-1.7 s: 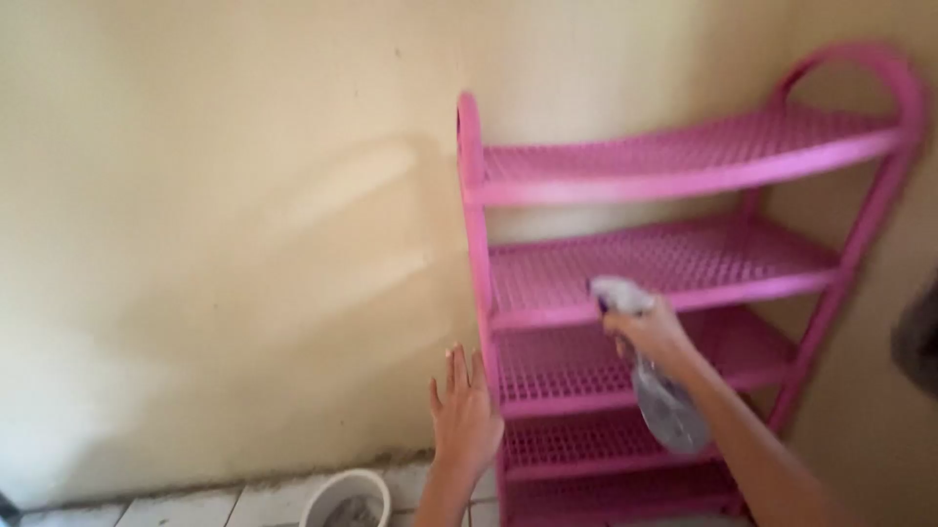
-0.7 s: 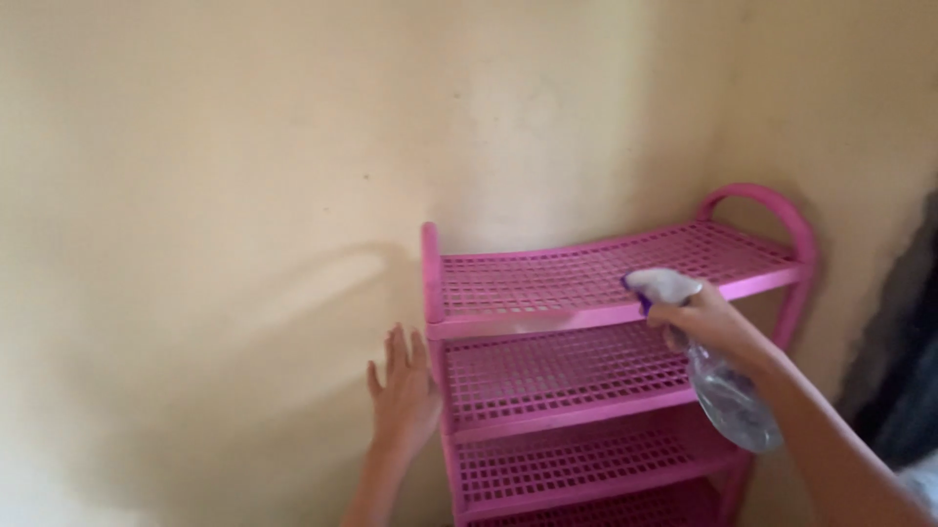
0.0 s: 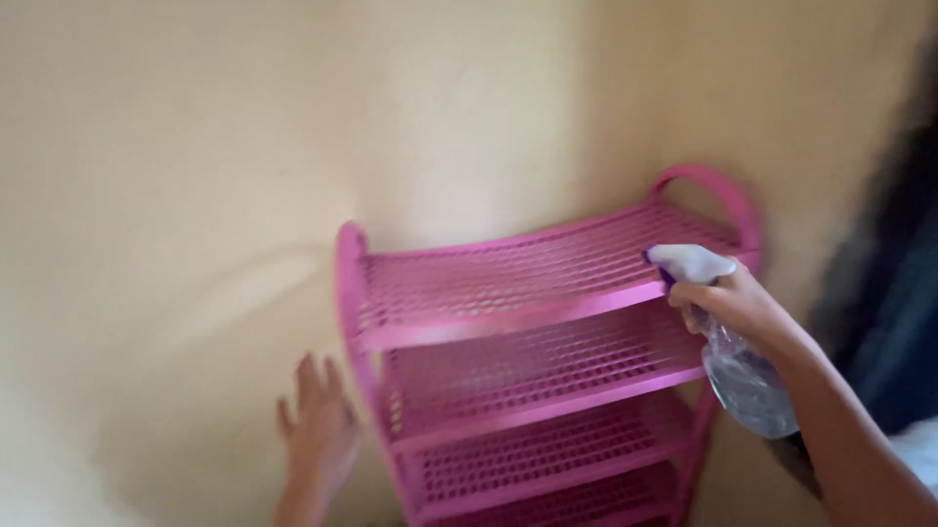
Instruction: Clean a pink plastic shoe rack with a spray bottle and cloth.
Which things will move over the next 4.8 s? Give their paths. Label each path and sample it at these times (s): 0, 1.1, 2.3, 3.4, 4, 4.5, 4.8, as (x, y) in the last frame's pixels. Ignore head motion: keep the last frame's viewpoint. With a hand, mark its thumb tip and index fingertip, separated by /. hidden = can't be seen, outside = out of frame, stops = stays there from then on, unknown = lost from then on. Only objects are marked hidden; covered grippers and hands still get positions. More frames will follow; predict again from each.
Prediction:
clear spray bottle with white and purple trigger: (733, 348) (745, 353) (529, 457) outside outside outside outside
left hand: (340, 407)/(323, 358) (340, 397)/(326, 339) (342, 414)/(329, 361) outside/(306, 488) outside outside outside
right hand: (674, 293)/(657, 259) (731, 276)/(763, 277) (565, 407)/(545, 358) outside outside outside outside

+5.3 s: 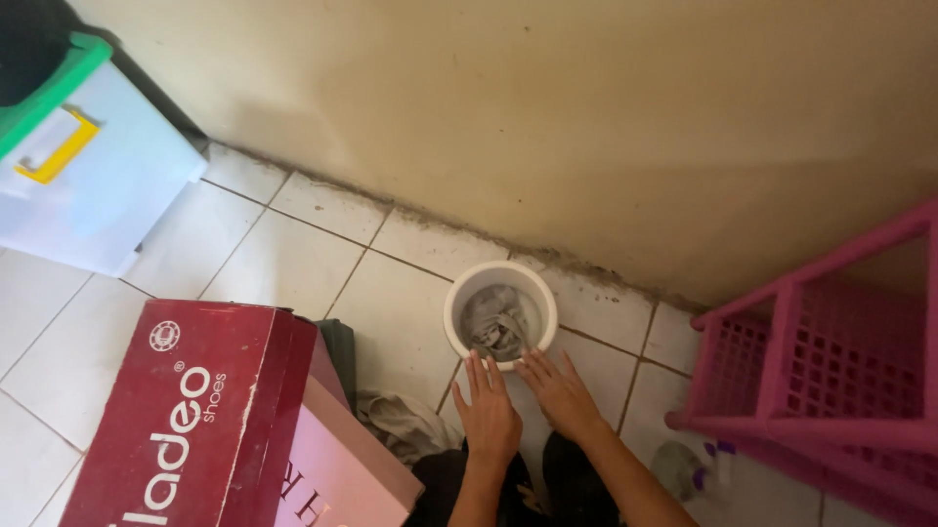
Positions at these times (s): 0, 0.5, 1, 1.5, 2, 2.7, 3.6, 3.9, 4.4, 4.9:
white plastic basin: (501, 315) (521, 345) (566, 375) (555, 386) stops
grey cloth: (497, 322) (497, 322) (550, 365) (548, 398) (571, 402) (561, 392) (565, 393) (561, 386) (566, 419) (690, 497)
left hand: (495, 401)/(487, 354) (504, 409)/(494, 367) (534, 424)/(522, 386) (529, 381)/(553, 382) (538, 370)/(573, 387) (587, 399)/(584, 402) (568, 404)/(563, 395) (556, 397)/(549, 377) (546, 401)/(543, 347) (515, 328)/(533, 304)
right hand: (546, 386)/(521, 354) (563, 397)/(555, 390) (577, 407)/(566, 366) (560, 402)/(556, 389) (562, 370)/(559, 358) (541, 377)/(540, 366) (557, 357)/(566, 368) (551, 351)/(563, 360) (567, 337)/(576, 312) (743, 322)/(669, 232)

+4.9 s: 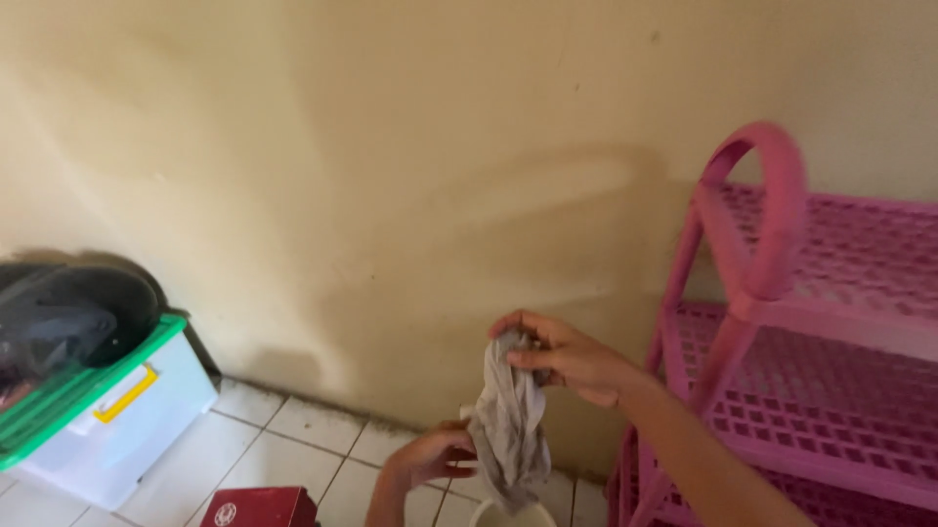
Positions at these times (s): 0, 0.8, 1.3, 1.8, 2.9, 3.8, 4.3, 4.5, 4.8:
grey cloth: (509, 420) (570, 380) (605, 386) (627, 401) (856, 264) (724, 256) (876, 310) outside (921, 282)
left hand: (469, 428)/(482, 420) (543, 390)/(546, 366) (554, 298)/(582, 318) (532, 308)/(525, 348) (779, 214)/(760, 177) (717, 225)/(718, 241) (714, 225)/(704, 206) stops
right hand: (507, 357)/(493, 339) (610, 264)/(604, 212) (636, 355)/(642, 368) (786, 280)/(756, 289) (900, 197)/(874, 154) (692, 205)/(690, 192) (848, 278)/(816, 246) outside (891, 249)/(923, 234)

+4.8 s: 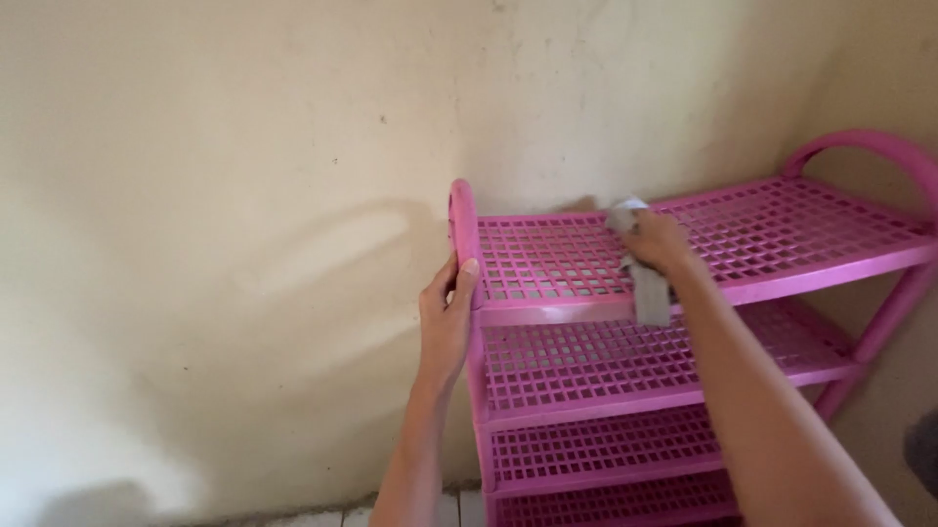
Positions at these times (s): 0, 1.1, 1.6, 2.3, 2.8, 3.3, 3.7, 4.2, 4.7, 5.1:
grey cloth: (640, 258) (470, 283) (461, 273) (461, 236) (490, 188) (525, 253) (499, 262) (557, 269) (599, 278) (708, 254)
left hand: (471, 264)/(471, 244) (405, 292)/(474, 259) (400, 302)/(471, 260) (411, 302)/(457, 266) (415, 298)/(479, 268) (477, 291)/(451, 246) (471, 291)/(458, 253) (472, 290)/(459, 259) (465, 294)/(449, 255) (463, 294)/(450, 251)
right hand: (617, 238)/(633, 222) (446, 245)/(434, 219) (461, 252)/(450, 211) (434, 177)/(442, 181) (525, 136)/(522, 131) (517, 292)/(503, 228) (478, 271)/(484, 246) (534, 271)/(546, 250) (596, 294)/(575, 264) (672, 260)/(677, 229)

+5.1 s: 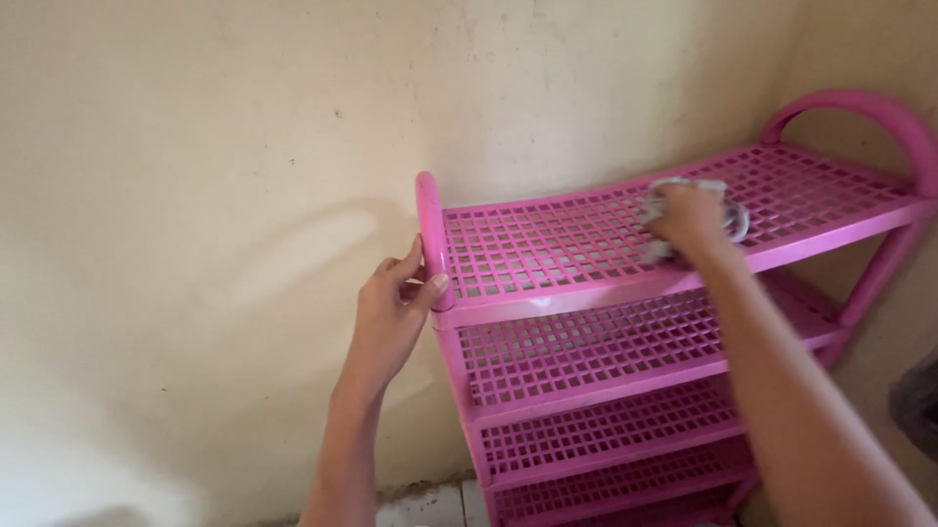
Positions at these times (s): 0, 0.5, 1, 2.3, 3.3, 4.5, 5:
grey cloth: (686, 220) (484, 291) (474, 242) (460, 195) (637, 191) (698, 194) (462, 238)
left hand: (441, 278)/(425, 235) (441, 277)/(429, 237) (394, 261)/(418, 247) (434, 211)/(423, 192) (420, 179)/(400, 152) (370, 186)/(364, 166) (373, 183)/(356, 154)
right hand: (651, 229)/(654, 197) (475, 332)/(453, 263) (466, 235)/(470, 184) (459, 180)/(423, 126) (653, 180)/(657, 181) (681, 208)/(699, 174) (467, 259)/(442, 232)

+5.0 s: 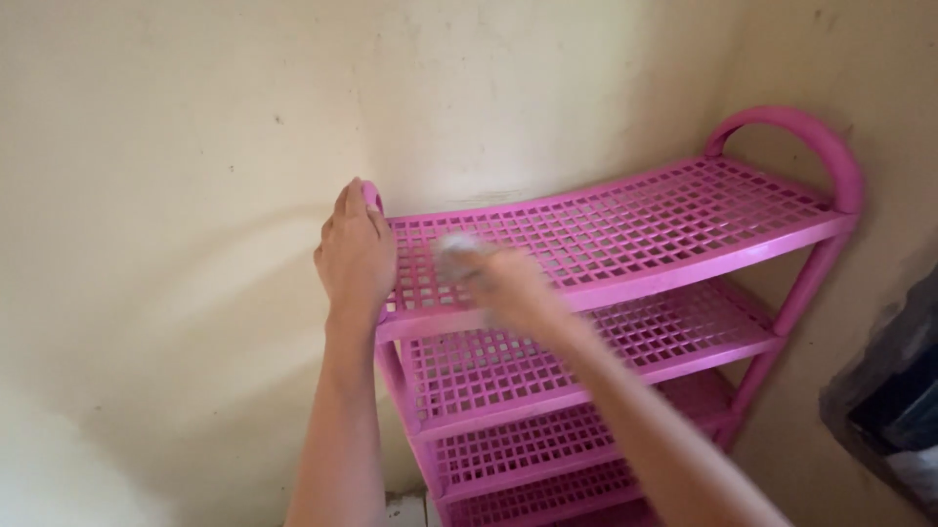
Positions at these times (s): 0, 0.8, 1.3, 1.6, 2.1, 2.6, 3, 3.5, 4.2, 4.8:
grey cloth: (463, 263) (618, 263) (447, 296) (663, 235) (474, 233) (692, 178) (554, 245) (449, 303) (403, 315) (441, 293)
left hand: (374, 209)/(356, 179) (374, 202)/(376, 195) (374, 213)/(351, 181) (373, 212)/(343, 179) (365, 214)/(380, 226) (366, 220)/(386, 239) (385, 207)/(397, 220) (361, 313)/(405, 291) (380, 384)/(420, 370) (410, 391)/(410, 371)
right hand: (468, 285)/(443, 257) (618, 271)/(622, 245) (451, 315)/(447, 284) (653, 241)/(652, 225) (464, 251)/(456, 233) (698, 192)/(711, 185) (555, 253)/(548, 243) (452, 354)/(428, 318) (410, 356)/(387, 350) (447, 305)/(434, 273)

